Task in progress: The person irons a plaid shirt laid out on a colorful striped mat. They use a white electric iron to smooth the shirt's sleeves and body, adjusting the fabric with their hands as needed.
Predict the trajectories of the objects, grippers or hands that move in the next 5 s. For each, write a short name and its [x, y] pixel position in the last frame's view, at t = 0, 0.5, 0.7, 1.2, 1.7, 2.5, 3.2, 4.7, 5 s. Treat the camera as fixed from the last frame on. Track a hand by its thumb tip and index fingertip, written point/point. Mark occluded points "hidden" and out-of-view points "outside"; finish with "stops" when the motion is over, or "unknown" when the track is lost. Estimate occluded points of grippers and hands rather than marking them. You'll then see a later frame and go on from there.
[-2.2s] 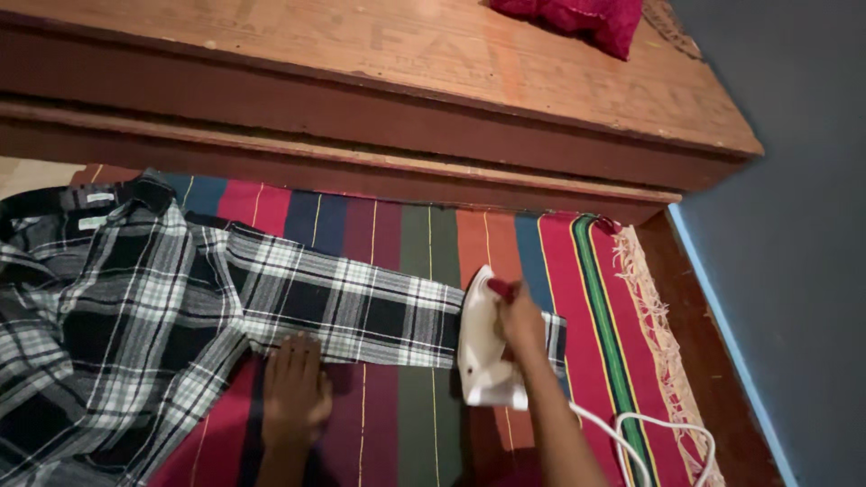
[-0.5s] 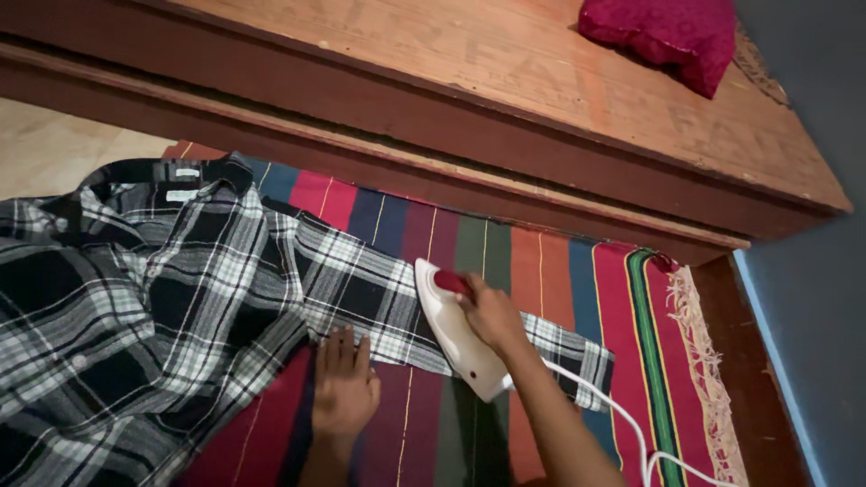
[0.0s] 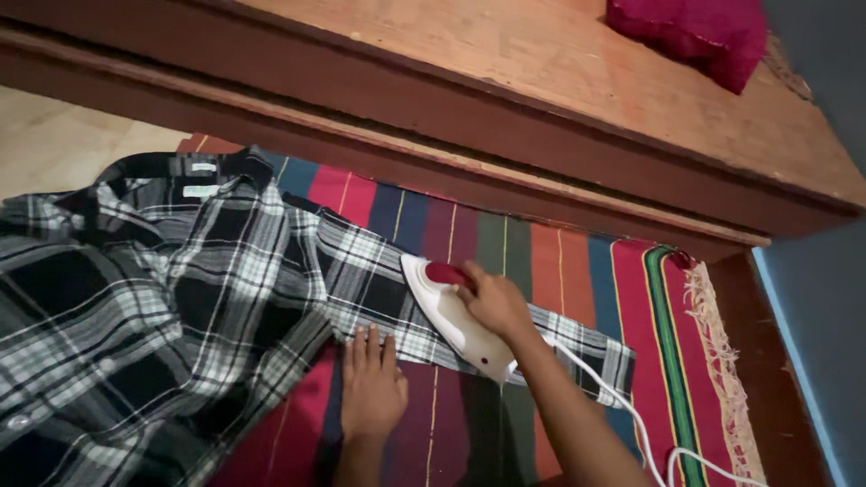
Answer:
white electric iron with red handle: [456, 315] [402, 276] [383, 267] [411, 312] [451, 379] [436, 373] [425, 364] [433, 360] [461, 368]
left hand: [398, 372]/[387, 333] [406, 369]/[388, 331] [400, 360]/[389, 329] [352, 363]/[351, 352] [303, 350]/[315, 337] [265, 350]/[314, 336] [259, 354]/[310, 334] [290, 327]/[327, 324] [300, 327]/[327, 322]
right hand: [454, 289]/[460, 265] [394, 252]/[393, 230] [380, 238]/[383, 217] [397, 287]/[395, 262] [438, 366]/[432, 336] [424, 364]/[413, 335] [414, 363]/[405, 335] [419, 351]/[412, 316] [462, 356]/[452, 318]

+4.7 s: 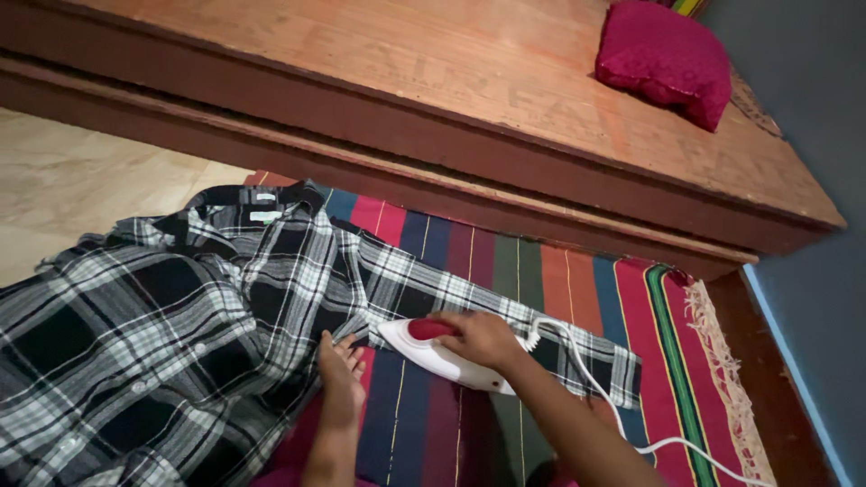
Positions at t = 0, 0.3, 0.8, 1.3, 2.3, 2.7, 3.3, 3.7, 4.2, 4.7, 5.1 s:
white electric iron with red handle: [448, 352] [472, 359] [438, 326] [397, 277] [414, 356] [391, 290] [410, 308] [441, 377] [422, 295] [451, 312] [484, 378]
left hand: [323, 334]/[353, 334] [332, 332]/[354, 330] [352, 331]/[368, 329] [353, 335]/[372, 332] [342, 338]/[364, 333] [358, 337]/[370, 333] [350, 331]/[370, 328] [350, 335]/[374, 333] [363, 332]/[371, 328] [359, 329]/[376, 327] [366, 328]/[380, 326]
right hand: [436, 343]/[430, 315] [473, 349]/[463, 318] [434, 306]/[434, 284] [393, 251]/[399, 229] [409, 325]/[416, 301] [387, 256]/[398, 242] [405, 276]/[415, 259] [440, 350]/[449, 325] [421, 262]/[431, 248] [444, 285]/[452, 264] [486, 358]/[493, 333]

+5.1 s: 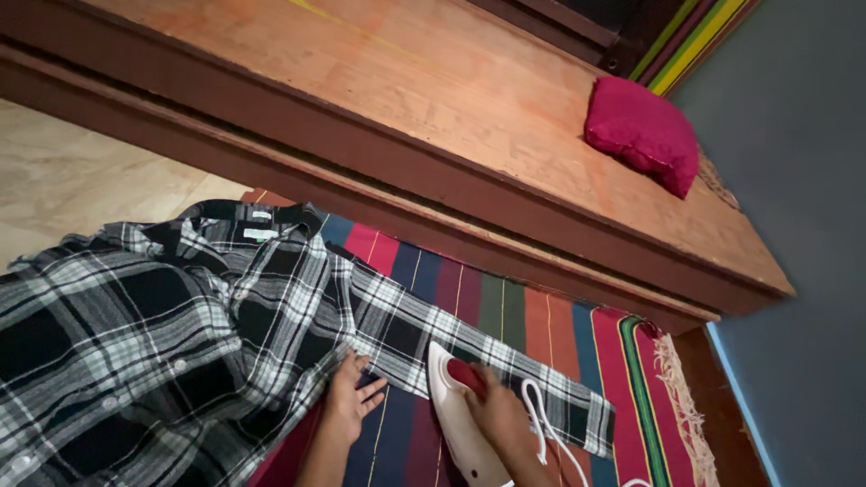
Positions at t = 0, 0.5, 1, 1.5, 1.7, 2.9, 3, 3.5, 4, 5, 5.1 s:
white electric iron with red handle: [464, 411] [450, 337] [753, 457] [627, 416] [509, 399] [501, 382] [500, 377] [530, 430] [537, 402] [593, 438] [592, 432]
left hand: [349, 354]/[361, 352] [344, 350]/[362, 354] [338, 351]/[345, 348] [342, 352]/[358, 354] [344, 353]/[358, 361] [358, 365]/[360, 368] [359, 365]/[359, 370] [362, 368]/[362, 369] [359, 363]/[357, 363] [350, 367]/[347, 366] [349, 367]/[346, 366]
right hand: [467, 391]/[475, 366] [449, 307]/[459, 287] [746, 414]/[726, 393] [642, 400]/[635, 375] [522, 372]/[527, 347] [511, 355]/[519, 336] [507, 349]/[515, 329] [545, 403]/[551, 379] [546, 377]/[550, 350] [600, 410]/[602, 385] [600, 408]/[603, 385]

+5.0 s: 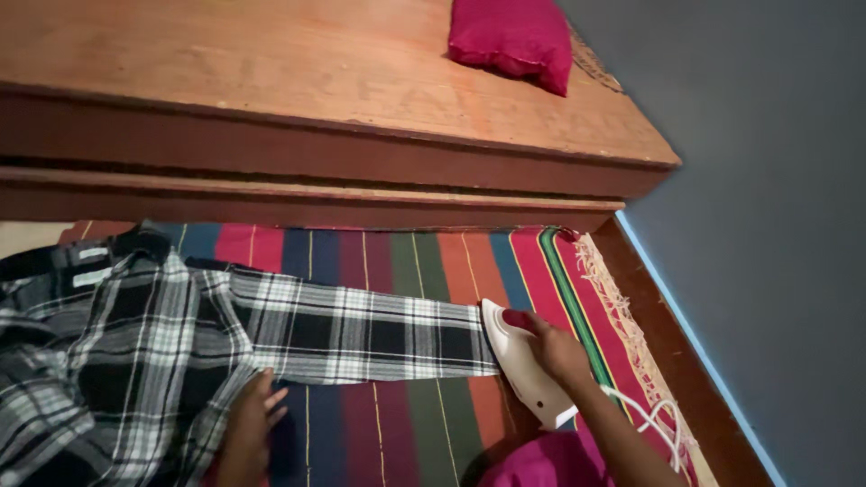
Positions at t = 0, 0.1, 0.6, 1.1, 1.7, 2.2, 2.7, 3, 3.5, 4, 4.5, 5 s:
white electric iron with red handle: [526, 363] [525, 357] [523, 347] [547, 343] [537, 359] [540, 358] [506, 342] [513, 364] [486, 364] [479, 357] [472, 328] [451, 371]
left hand: [267, 376]/[268, 373] [265, 377]/[268, 374] [265, 384]/[266, 375] [262, 390]/[255, 380] [297, 400]/[285, 373] [296, 407]/[284, 374] [300, 408]/[286, 378] [301, 408]/[290, 377] [303, 410]/[288, 379] [303, 403]/[289, 375] [308, 415]/[287, 378] [307, 412]/[286, 380]
right hand: [528, 335]/[526, 310] [528, 333]/[527, 309] [523, 329]/[516, 301] [558, 316]/[565, 294] [544, 333]/[552, 310] [543, 347]/[535, 321] [500, 305]/[509, 287] [511, 327]/[523, 309] [494, 330]/[506, 311] [483, 313]/[490, 304] [478, 289]/[488, 284] [453, 329]/[465, 327]

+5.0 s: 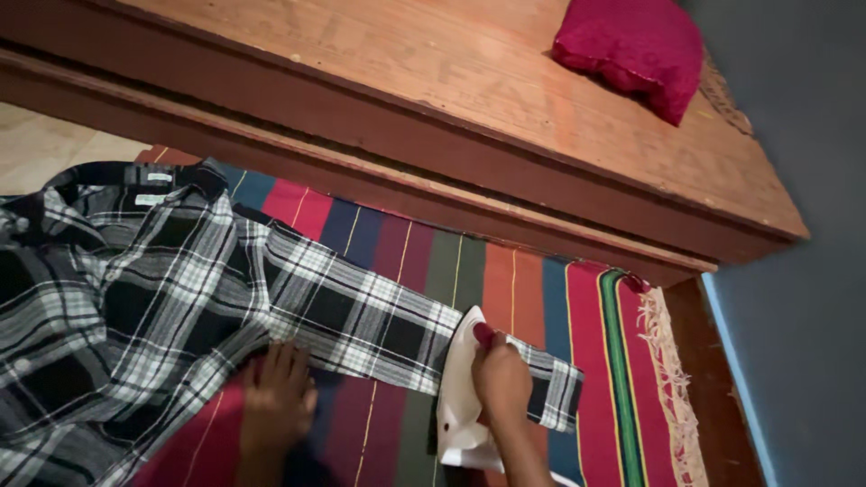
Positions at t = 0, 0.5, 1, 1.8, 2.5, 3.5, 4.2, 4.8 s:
white electric iron with red handle: [468, 388] [460, 363] [440, 336] [418, 317] [389, 316] [338, 323] [314, 296] [343, 348]
left hand: [312, 386]/[301, 348] [307, 382]/[297, 348] [308, 378]/[297, 344] [311, 379]/[289, 344] [313, 382]/[293, 344] [314, 385]/[287, 342] [316, 384]/[285, 345] [265, 370]/[243, 344]
right hand: [482, 345]/[495, 346] [473, 315]/[486, 314] [452, 290]/[463, 281] [425, 278]/[430, 265] [392, 284]/[396, 266] [344, 292]/[332, 271] [311, 266]/[311, 248] [340, 331]/[333, 312]

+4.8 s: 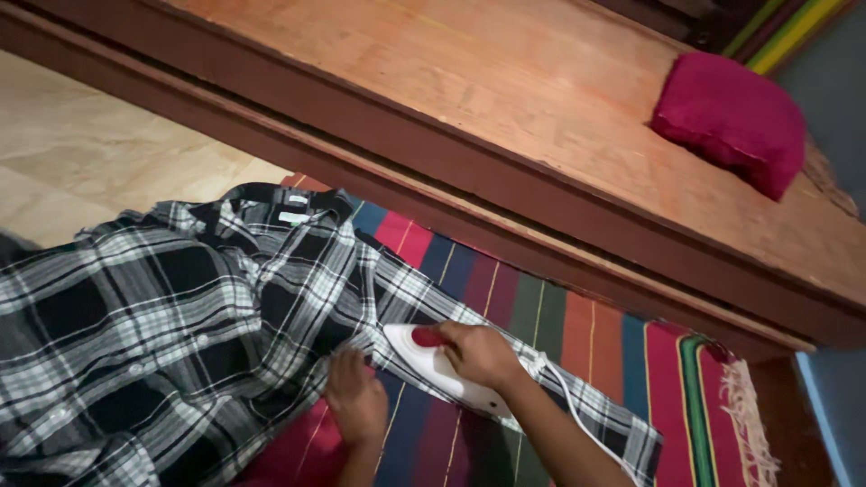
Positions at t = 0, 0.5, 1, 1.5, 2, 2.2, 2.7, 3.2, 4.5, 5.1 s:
white electric iron with red handle: [445, 365] [431, 380] [505, 412] [501, 383] [449, 333] [478, 350] [631, 409] outside [641, 442] [614, 418]
left hand: [368, 376]/[355, 350] [333, 348]/[331, 349] [342, 354]/[341, 349] [396, 368]/[391, 337] [404, 366]/[386, 340] [406, 368]/[384, 341] [411, 372]/[383, 339] [430, 393]/[424, 357] [442, 418]/[443, 377] [443, 416]/[443, 378]
right hand: [445, 350]/[439, 332] [431, 374]/[427, 354] [502, 397]/[497, 377] [495, 358]/[495, 339] [444, 309]/[446, 290] [476, 324]/[480, 305] [654, 376]/[643, 353] outside [659, 413]/[662, 400] [624, 378]/[625, 366]

